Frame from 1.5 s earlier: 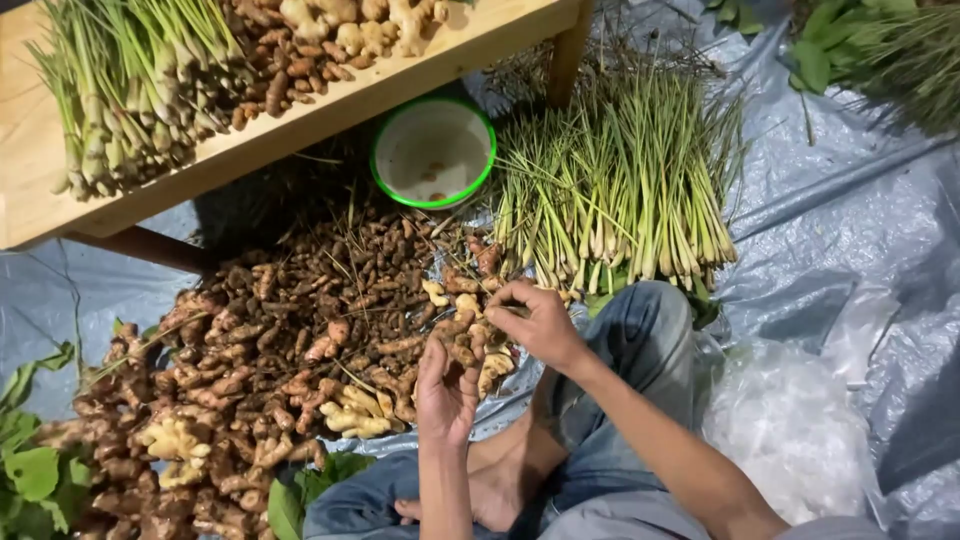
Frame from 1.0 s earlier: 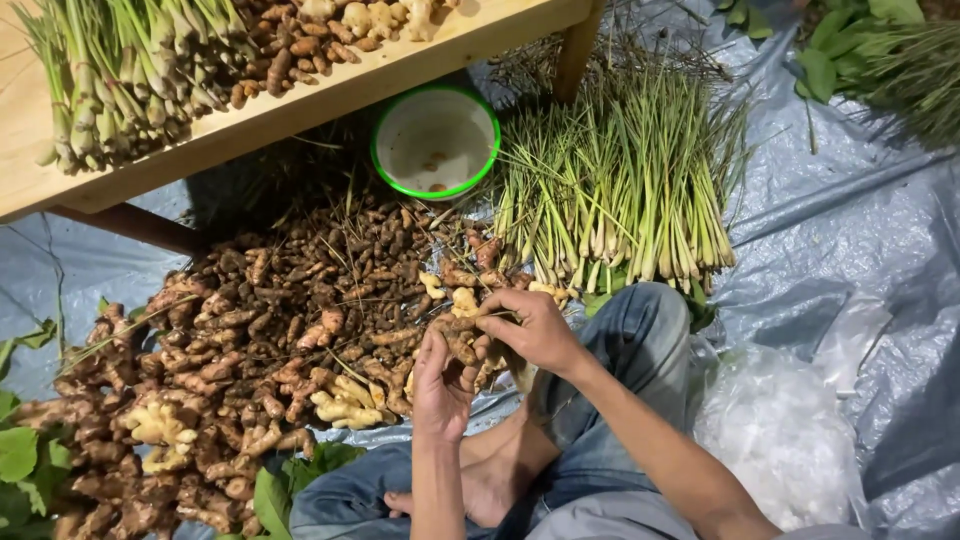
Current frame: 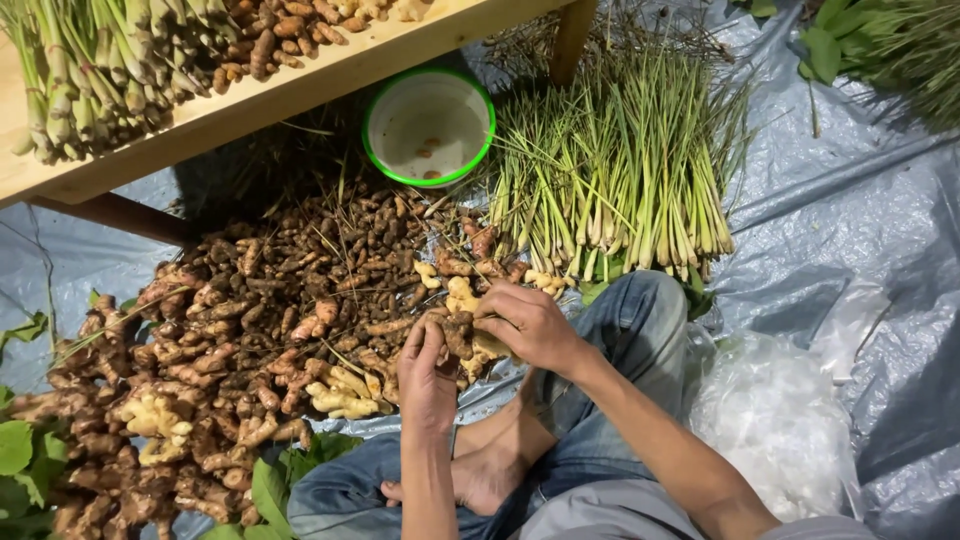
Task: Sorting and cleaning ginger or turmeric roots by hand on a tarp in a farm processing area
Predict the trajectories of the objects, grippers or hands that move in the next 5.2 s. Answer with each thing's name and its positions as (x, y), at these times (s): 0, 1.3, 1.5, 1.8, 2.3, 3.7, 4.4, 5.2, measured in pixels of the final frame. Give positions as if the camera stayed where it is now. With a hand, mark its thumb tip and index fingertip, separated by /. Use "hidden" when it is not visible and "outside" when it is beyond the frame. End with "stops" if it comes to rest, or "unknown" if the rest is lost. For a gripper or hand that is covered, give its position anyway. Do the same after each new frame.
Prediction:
knobby brown turmeric root: (454, 332) (462, 342) (465, 343) (466, 345) (473, 347) (476, 352) (469, 335) (475, 342)
stained yellowish cloth: (486, 341) hidden hidden hidden hidden (497, 332) (500, 355) (509, 342)
left hand: (431, 322)/(441, 310) (431, 331)/(443, 317) (439, 325)/(452, 314) (447, 331)/(453, 319) (455, 335)/(459, 326) (463, 332)/(474, 332) (449, 339)/(457, 318) (454, 345)/(460, 327)
right hand: (476, 316)/(475, 320) (487, 332)/(487, 337) (485, 332)/(484, 337) (477, 331)/(475, 336) (476, 329)/(483, 332) (482, 299)/(484, 300) (484, 321)/(472, 313) (485, 322)/(481, 319)

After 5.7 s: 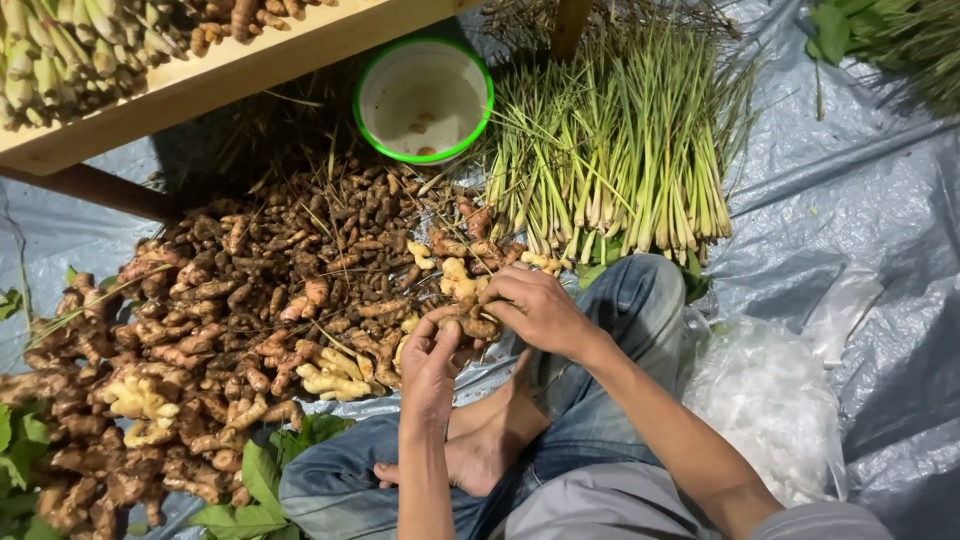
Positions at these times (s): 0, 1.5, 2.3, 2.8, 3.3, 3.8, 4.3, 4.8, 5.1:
knobby brown turmeric root: (471, 326) (483, 330) (485, 330) (483, 335) (482, 338) (476, 335) (485, 336) (497, 346) (492, 342)
left hand: (452, 321)/(456, 309) (467, 315)/(479, 323) (467, 311)/(480, 308) (471, 309)/(483, 319) (465, 313)/(475, 328) (456, 312)/(470, 321) (471, 310)/(481, 331) (488, 318)/(497, 343) (480, 323)/(495, 335)
right hand: (487, 304)/(485, 302) (498, 310)/(494, 313) (493, 307)/(487, 310) (492, 313)/(491, 316) (490, 316)/(490, 318) (491, 305)/(485, 312) (489, 307)/(486, 315) (489, 299)/(487, 302) (505, 271)/(498, 274)

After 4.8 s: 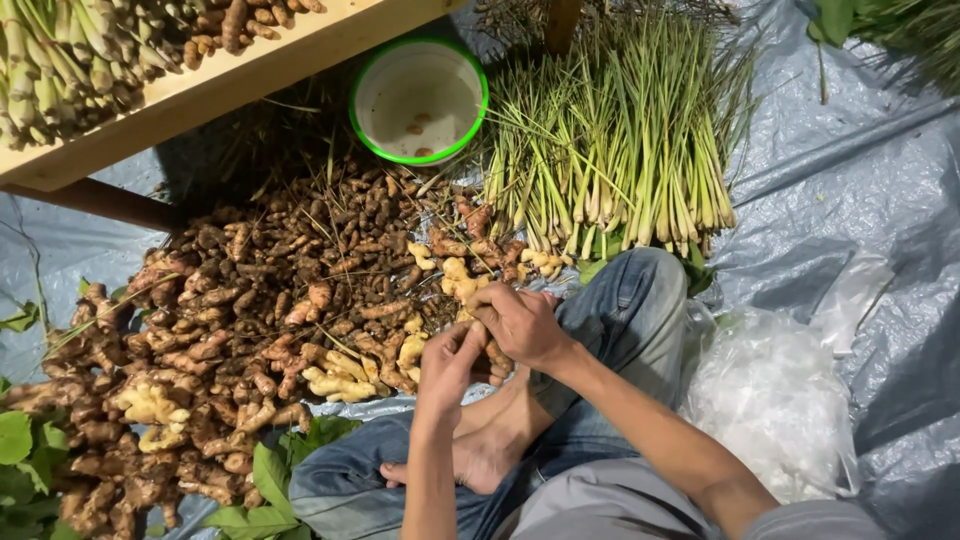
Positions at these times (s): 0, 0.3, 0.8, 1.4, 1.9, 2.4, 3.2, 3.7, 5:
knobby brown turmeric root: (487, 348) (484, 344) (464, 327) (463, 327) (465, 335) (464, 337) (461, 330) (462, 335) (468, 337)
stained yellowish cloth: (477, 316) (491, 308) (492, 304) (494, 321) (495, 336) (485, 332) hidden hidden hidden
left hand: (479, 321)/(489, 345) (472, 326)/(487, 338) (446, 332)/(448, 318) (451, 330)/(457, 303) (445, 335)/(459, 315) (443, 328)/(460, 319) (436, 319)/(454, 306) (441, 314)/(455, 307) (445, 309)/(465, 330)
right hand: (477, 301)/(476, 305) (493, 273)/(487, 277) (497, 287)/(487, 285) (481, 299)/(472, 306) (480, 312)/(475, 317) (478, 309)/(469, 316) (472, 308)/(468, 312) (475, 313)/(474, 318) (460, 312)/(458, 309)

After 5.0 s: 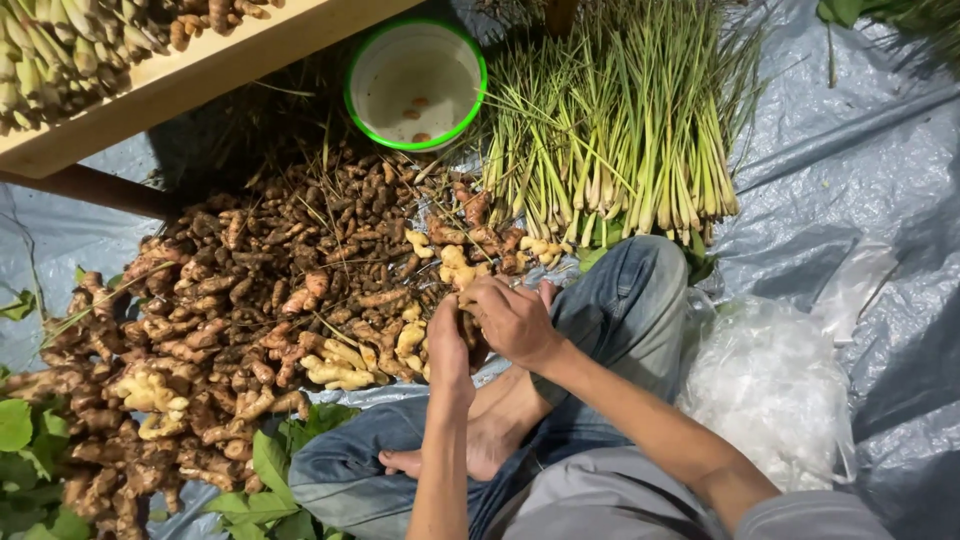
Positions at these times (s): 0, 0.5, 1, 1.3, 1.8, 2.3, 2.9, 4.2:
knobby brown turmeric root: (471, 324) (476, 323) (472, 328) (470, 325) (473, 318) (474, 330) (458, 302) (443, 299)
stained yellowish cloth: hidden hidden hidden hidden hidden (499, 294) (503, 296) (474, 328)
left hand: (448, 295)/(467, 316) (455, 303)/(481, 312) (446, 287)/(450, 283) (448, 303)/(469, 307) (471, 308)/(480, 309) (454, 299)/(478, 314) (455, 308)/(445, 277) (454, 311)/(432, 272)
right hand: (463, 299)/(461, 295) (467, 295)/(469, 295) (465, 294)/(466, 298) (460, 300)/(464, 302) (469, 292)/(465, 293) (506, 245)/(500, 242) (504, 257)/(492, 256) (476, 296)/(445, 293)

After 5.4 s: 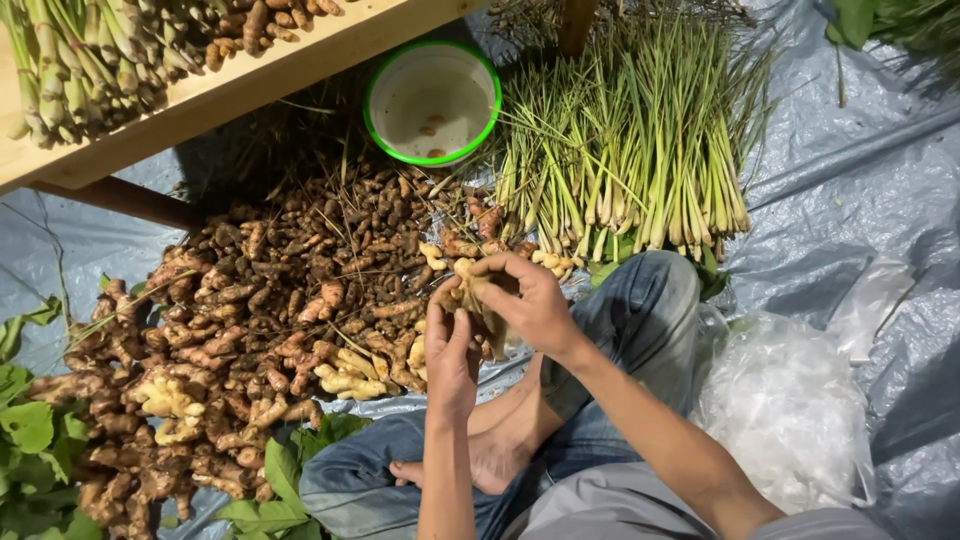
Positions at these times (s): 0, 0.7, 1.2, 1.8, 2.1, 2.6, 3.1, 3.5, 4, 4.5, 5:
knobby brown turmeric root: (456, 300) (441, 304) (443, 291) (437, 279) (428, 283) (470, 259) (464, 262) (475, 274) (482, 277) (470, 282) (484, 288)
stained yellowish cloth: (486, 312) (496, 320) (502, 344) (467, 344) (449, 370) (497, 372) (508, 277) (504, 273) (504, 264) (491, 259) (521, 260)
left hand: (461, 310)/(454, 278) (465, 307)/(441, 280) (468, 304)/(449, 265) (406, 274)/(421, 275) (385, 274)/(409, 275) (474, 265)/(474, 236) (481, 287)/(462, 247) (490, 294)/(479, 252) (492, 306)/(488, 262) (480, 294)/(466, 261) (485, 301)/(470, 259)
right hand: (476, 290)/(468, 274) (497, 268)/(488, 259) (501, 298)/(492, 312) (439, 452)/(416, 415) (458, 409)/(442, 402) (513, 318)/(491, 338) (496, 292)/(489, 292) (494, 291)/(492, 282) (507, 261)/(497, 254) (482, 279)/(480, 271) (530, 261)/(517, 247)

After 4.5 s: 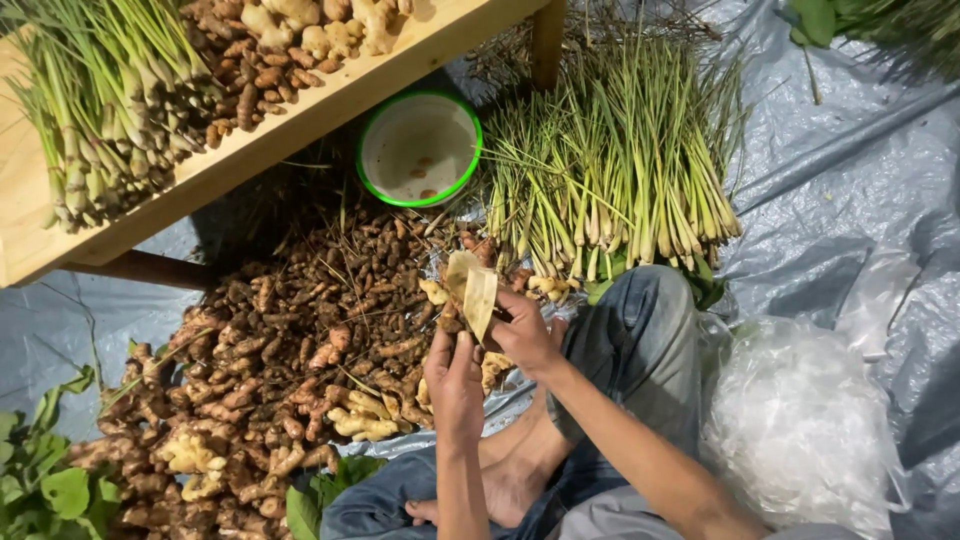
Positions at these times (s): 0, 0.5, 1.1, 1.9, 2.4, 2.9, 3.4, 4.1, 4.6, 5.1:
knobby brown turmeric root: (454, 316) (464, 323) (465, 317) (448, 310) (450, 316) (447, 320) (453, 322) (434, 323) (438, 320) (445, 325)
stained yellowish cloth: (474, 293) (501, 290) (491, 296) (472, 311) (502, 309) (478, 320) (480, 317) (500, 329) (506, 319) (523, 319)
left hand: (464, 327)/(450, 297) (464, 335)/(450, 296) (483, 336)/(459, 295) (462, 324)/(441, 294) (452, 329)/(439, 298) (459, 330)/(435, 296) (461, 342)/(441, 305) (436, 333)/(416, 298) (439, 336)/(413, 297) (445, 347)/(423, 301)
right hand: (467, 312)/(465, 305) (510, 291)/(496, 279) (499, 321)/(484, 301) (486, 346)/(483, 332) (501, 329)/(492, 325) (471, 340)/(472, 322) (491, 339)/(478, 319) (485, 338)/(492, 316) (513, 311)/(506, 302) (565, 287)/(511, 285)

